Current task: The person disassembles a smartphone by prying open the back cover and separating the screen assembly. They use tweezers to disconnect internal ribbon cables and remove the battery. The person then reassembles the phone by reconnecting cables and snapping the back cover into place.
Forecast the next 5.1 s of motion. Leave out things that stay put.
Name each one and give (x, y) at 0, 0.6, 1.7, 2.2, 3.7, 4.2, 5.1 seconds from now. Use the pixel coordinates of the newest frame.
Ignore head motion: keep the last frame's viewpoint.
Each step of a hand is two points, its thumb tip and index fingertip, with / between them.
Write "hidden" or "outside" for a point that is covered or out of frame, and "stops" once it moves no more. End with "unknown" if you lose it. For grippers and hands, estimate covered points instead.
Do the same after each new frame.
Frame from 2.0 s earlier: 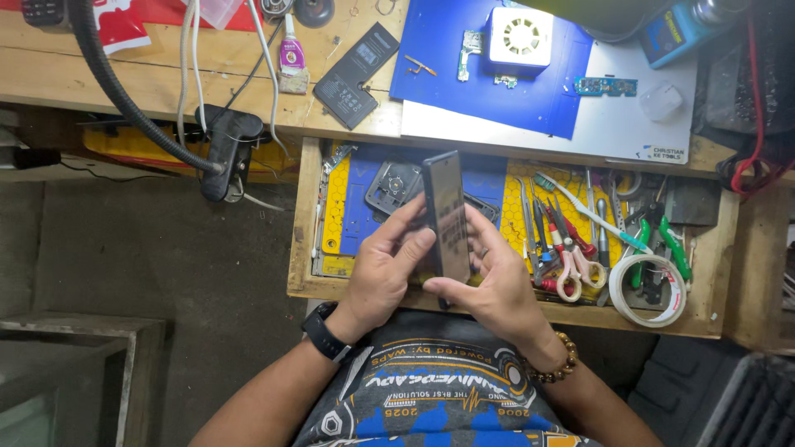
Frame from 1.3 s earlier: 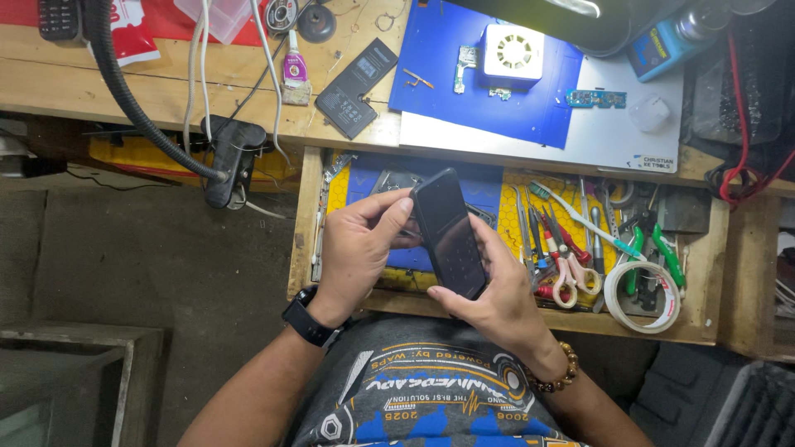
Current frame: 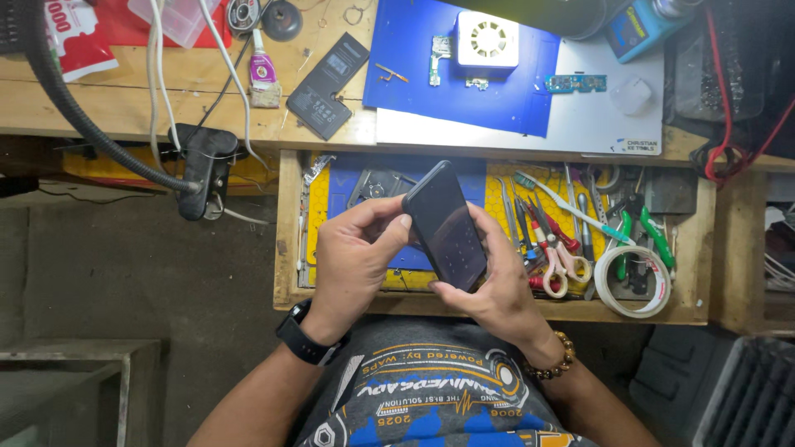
black smartphone: (446, 228) (450, 229) (457, 230) (464, 237) (462, 252) (462, 258) (475, 218)
left hand: (409, 220)/(419, 198) (420, 219)/(423, 198) (408, 217)/(415, 190) (396, 234)/(403, 213) (403, 231)/(415, 222) (407, 244)/(412, 242) (392, 237)/(407, 220)
right hand: (433, 286)/(457, 204) (431, 286)/(457, 208) (444, 286)/(479, 205) (466, 284)/(495, 207) (487, 279)/(472, 218) (497, 279)/(466, 226) (512, 243)/(545, 155)

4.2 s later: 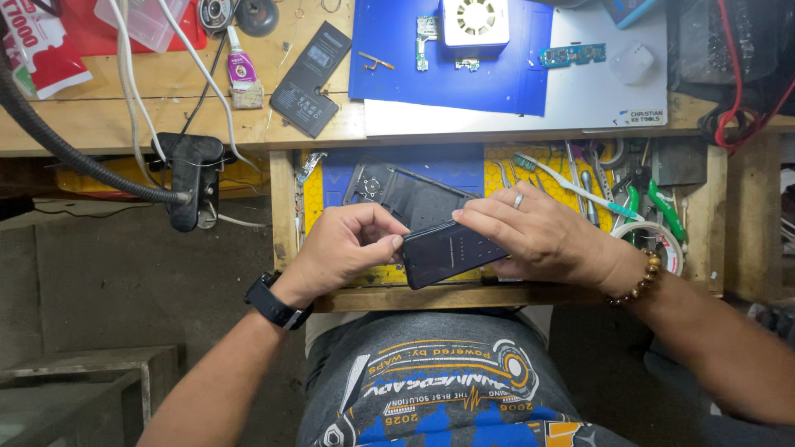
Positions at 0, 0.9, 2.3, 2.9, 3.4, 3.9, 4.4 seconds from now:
black smartphone: (457, 248) (468, 206) (498, 235) (491, 239) (484, 242) (474, 249) (473, 252)
left hand: (399, 238)/(405, 235) (384, 232)/(400, 213) (452, 260)/(467, 239) (448, 260)/(457, 248) (447, 251)/(458, 242) (437, 237)/(447, 221) (439, 233)/(445, 226)
right hand: (496, 267)/(459, 215) (507, 231)/(538, 134) (518, 185)/(523, 154) (500, 189)/(506, 157) (492, 190)/(494, 159) (515, 187)/(476, 170) (514, 185)/(471, 172)

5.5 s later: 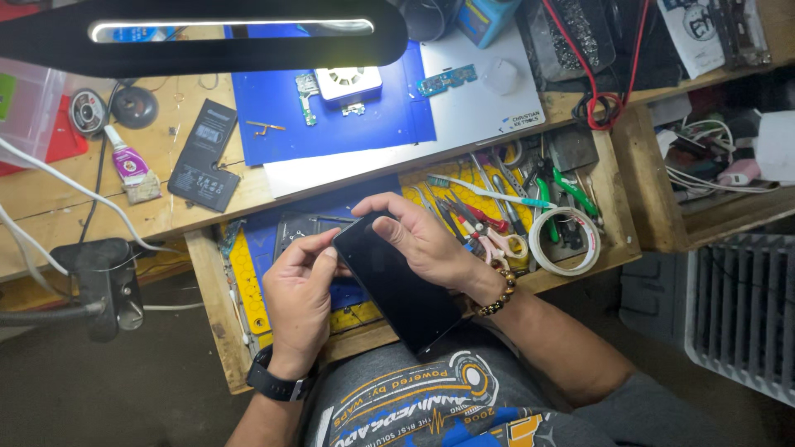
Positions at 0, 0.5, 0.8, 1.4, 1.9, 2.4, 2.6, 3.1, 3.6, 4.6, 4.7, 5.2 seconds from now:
black smartphone: (399, 283) (402, 284) (407, 289) (410, 292) (364, 261) (376, 270) (379, 272) (388, 274) (388, 276) (392, 284) stops
left hand: (333, 249)/(340, 233) (330, 250)/(339, 239) (332, 257)/(342, 246) (332, 273)/(347, 257) (292, 275)/(303, 254) (310, 296)/(303, 241) (317, 302)/(313, 247) (328, 296)/(325, 255) (324, 289)/(326, 266) (325, 299)/(331, 290) stops
right hand: (379, 225)/(355, 215) (381, 222)/(355, 220) (374, 230)/(355, 229) (369, 283)/(343, 232) (388, 316)/(382, 216) (414, 302)/(389, 231) (419, 299)/(388, 231) (431, 298)/(400, 228) (434, 293)/(397, 232) (446, 293)/(394, 238) stops

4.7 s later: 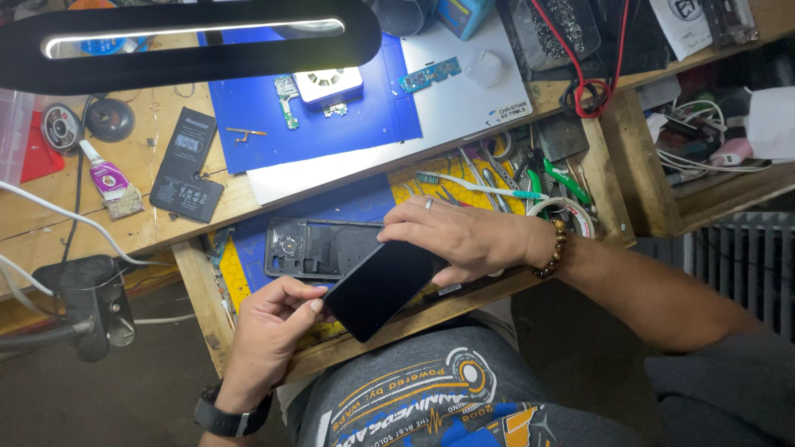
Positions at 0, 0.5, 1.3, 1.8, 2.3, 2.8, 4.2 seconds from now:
black smartphone: (385, 286) (390, 287) (384, 274) (375, 275) (373, 268) (360, 248) (367, 271)
left hand: (318, 301)/(323, 293) (320, 302)/(326, 297) (321, 292)/(340, 276) (333, 305)/(335, 253) (375, 304)/(346, 237) (364, 292)/(321, 237) (353, 317)/(334, 245)
right hand: (441, 288)/(383, 237) (444, 288)/(386, 240) (440, 274)/(382, 226) (429, 278)/(374, 222) (413, 281)/(361, 223) (420, 246)/(404, 204) (421, 251)/(394, 212)

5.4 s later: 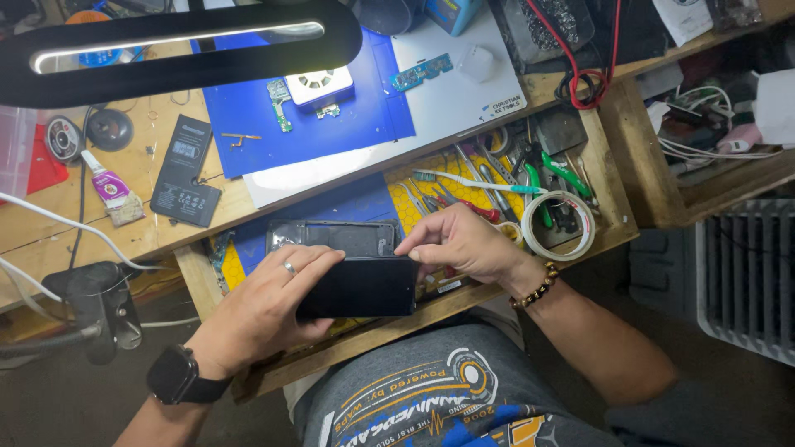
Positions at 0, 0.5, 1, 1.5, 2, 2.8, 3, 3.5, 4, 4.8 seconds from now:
black smartphone: (353, 288) (352, 288) (350, 251) (328, 264) (313, 275) (331, 278) (334, 277) (348, 284) (352, 288) (367, 289)
left hand: (324, 320)/(339, 254) (316, 315)/(342, 249) (320, 280)/(278, 203) (307, 270)/(239, 225) (288, 246)/(244, 226) (315, 246)/(273, 224) (318, 245)/(277, 225) (331, 248)/(301, 224) (350, 252)/(309, 223) (399, 275)/(337, 221)
right hand: (413, 254)/(400, 252) (417, 266)/(393, 260) (432, 248)/(408, 239) (411, 274)/(388, 261) (384, 301)/(360, 283) (383, 286)/(367, 276) (384, 284)/(370, 274) (377, 264)/(358, 243) (376, 252)/(356, 226) (391, 226)/(372, 215)

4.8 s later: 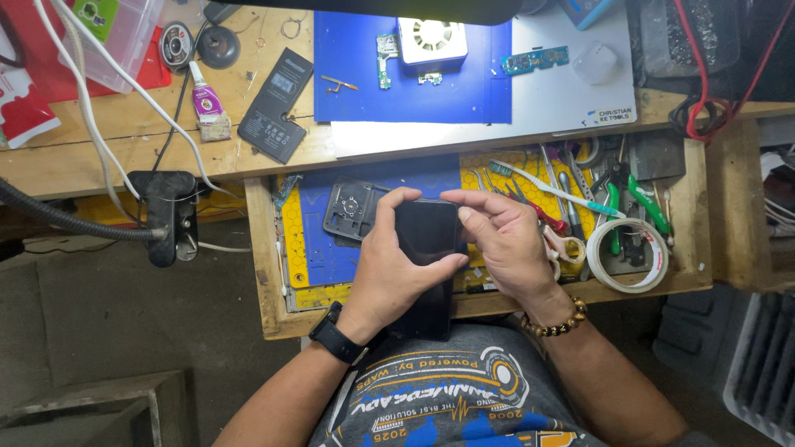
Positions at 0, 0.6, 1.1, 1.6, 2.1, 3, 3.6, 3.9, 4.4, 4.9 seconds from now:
black smartphone: (424, 266) (433, 257) (426, 246) (419, 242) (411, 240) (417, 245) (393, 237) (393, 231) (406, 234) (416, 234)
left hand: (462, 261)/(415, 192) (474, 265)/(425, 171) (461, 275)/(412, 181) (435, 277)/(393, 203) (409, 280)/(386, 206) (399, 279)/(409, 209) (379, 279)/(310, 200) (400, 304)/(343, 234) (389, 280)/(350, 221) (389, 268)/(342, 209)
right hand: (462, 211)/(445, 196) (476, 210)/(462, 198) (478, 211)/(462, 199) (474, 214)/(460, 200) (454, 251)/(451, 189) (431, 279)/(417, 227) (421, 273)/(419, 224) (420, 279)/(420, 217) (444, 254)/(415, 233) (462, 241)/(423, 237)

